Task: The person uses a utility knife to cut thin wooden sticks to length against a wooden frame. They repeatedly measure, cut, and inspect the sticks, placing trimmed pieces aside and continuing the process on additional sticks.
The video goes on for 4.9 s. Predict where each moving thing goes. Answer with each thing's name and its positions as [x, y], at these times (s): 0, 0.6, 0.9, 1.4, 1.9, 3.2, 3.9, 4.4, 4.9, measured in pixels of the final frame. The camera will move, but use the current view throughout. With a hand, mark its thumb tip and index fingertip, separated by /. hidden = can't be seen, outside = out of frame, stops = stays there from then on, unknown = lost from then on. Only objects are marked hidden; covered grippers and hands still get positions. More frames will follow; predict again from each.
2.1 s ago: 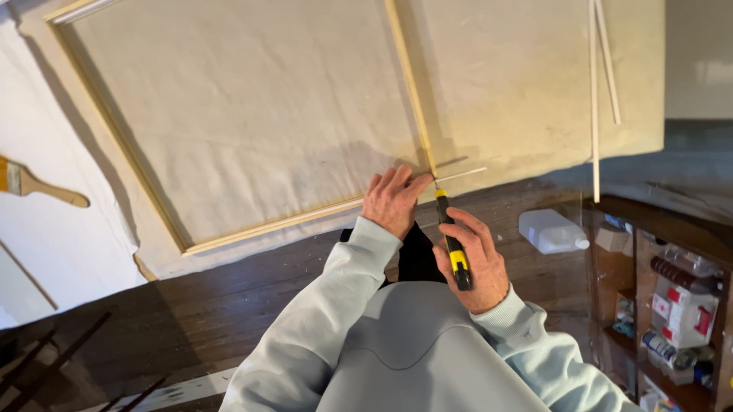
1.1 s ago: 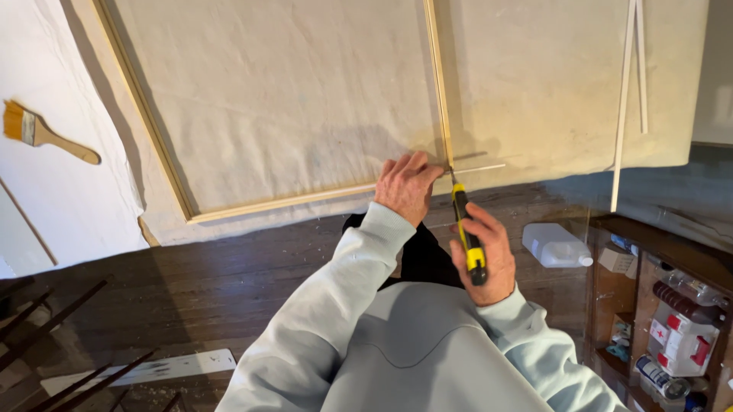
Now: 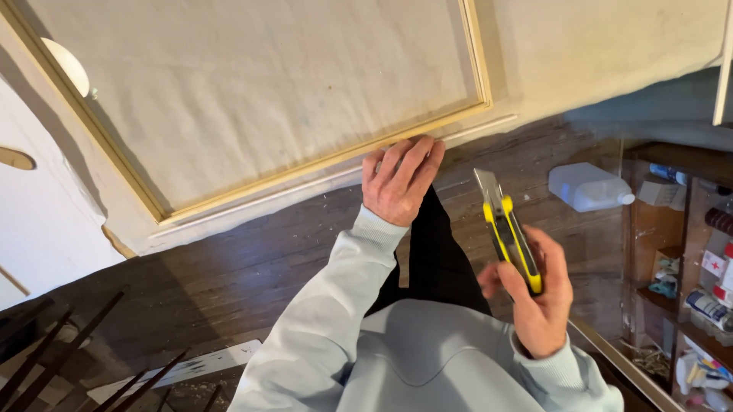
yellow and black utility knife: [511, 236] [496, 228] [493, 220] [480, 201] [474, 197] [472, 195] [473, 192] [475, 186] [479, 171]
left hand: [430, 150]/[437, 142] [429, 149]/[437, 139] [431, 148]/[442, 139] [428, 153]/[444, 142] [430, 152]/[452, 140] [433, 156]/[454, 139] [433, 153]/[452, 137] [437, 153]/[459, 136] [440, 164]/[465, 132]
right hand: [503, 268]/[521, 231] [488, 249]/[504, 215] [485, 239]/[505, 200] [472, 219]/[485, 177] [469, 218]/[482, 176] [466, 217]/[478, 173] [467, 214]/[483, 170] [470, 207]/[485, 176] [474, 195]/[488, 177]

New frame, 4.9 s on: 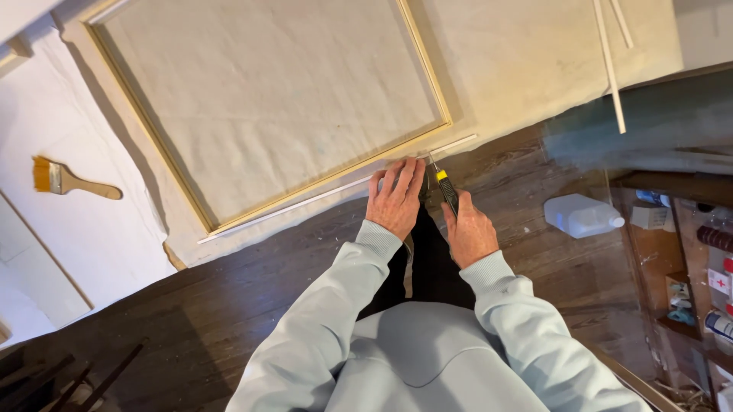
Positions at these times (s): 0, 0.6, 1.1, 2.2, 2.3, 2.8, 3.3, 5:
yellow and black utility knife: [448, 191] [448, 192] [448, 188] [515, 53] [509, 49] [502, 67] stops
thin pale wooden stick: [340, 188] [341, 189] [341, 188] [345, 185] [344, 184] [330, 198] outside hidden
open cardboard box of scraps: hidden hidden hidden hidden hidden hidden outside [246, 222]
left hand: [409, 181]/[422, 157] [411, 184]/[425, 157] [412, 182]/[424, 156] [420, 156]/[428, 153] [420, 152]/[426, 150] [415, 167]/[422, 168] outside unknown
right hand: [443, 207]/[454, 195] [445, 205]/[456, 199] [444, 204]/[460, 200] [514, 81]/[532, 49] [499, 83]/[518, 64] [444, 163]/[439, 161] outside [276, 273]/[281, 255]

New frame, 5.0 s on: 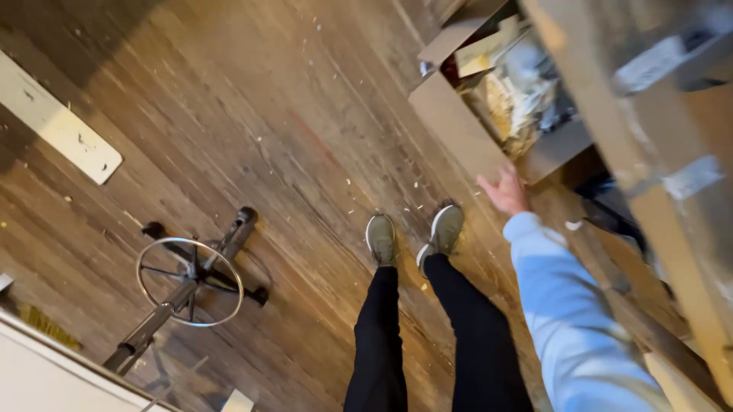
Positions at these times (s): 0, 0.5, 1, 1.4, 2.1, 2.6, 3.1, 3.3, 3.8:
open cardboard box of scraps: [510, 94] [524, 100] [506, 135] stops
right hand: [477, 181]/[494, 176] [454, 188]/[480, 167] [538, 336]/[534, 313] outside outside unknown

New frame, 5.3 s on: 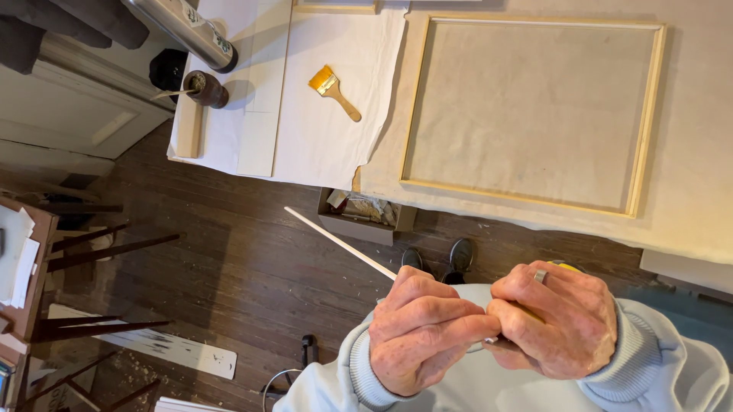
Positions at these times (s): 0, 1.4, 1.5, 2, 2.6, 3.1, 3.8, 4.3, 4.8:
yellow and black utility knife: [538, 298] [554, 217] [555, 217] [535, 248] [521, 238] [517, 229] stops
thin pale wooden stick: [380, 268] [364, 218] [362, 212] [424, 175] [437, 176] [437, 175] [435, 178] [432, 179] [429, 180]
left hand: [483, 335]/[492, 326] [465, 202]/[462, 202] [469, 199]/[467, 200] [512, 203]/[519, 202] [511, 203]/[521, 202] [509, 199]/[521, 202] [507, 205]/[521, 206] stops
right hand: [475, 332]/[493, 316] [533, 213]/[537, 211] [533, 215]/[539, 211] [525, 250]/[531, 235] [511, 242]/[528, 224] [508, 233]/[521, 215] [508, 233]/[518, 215] stops

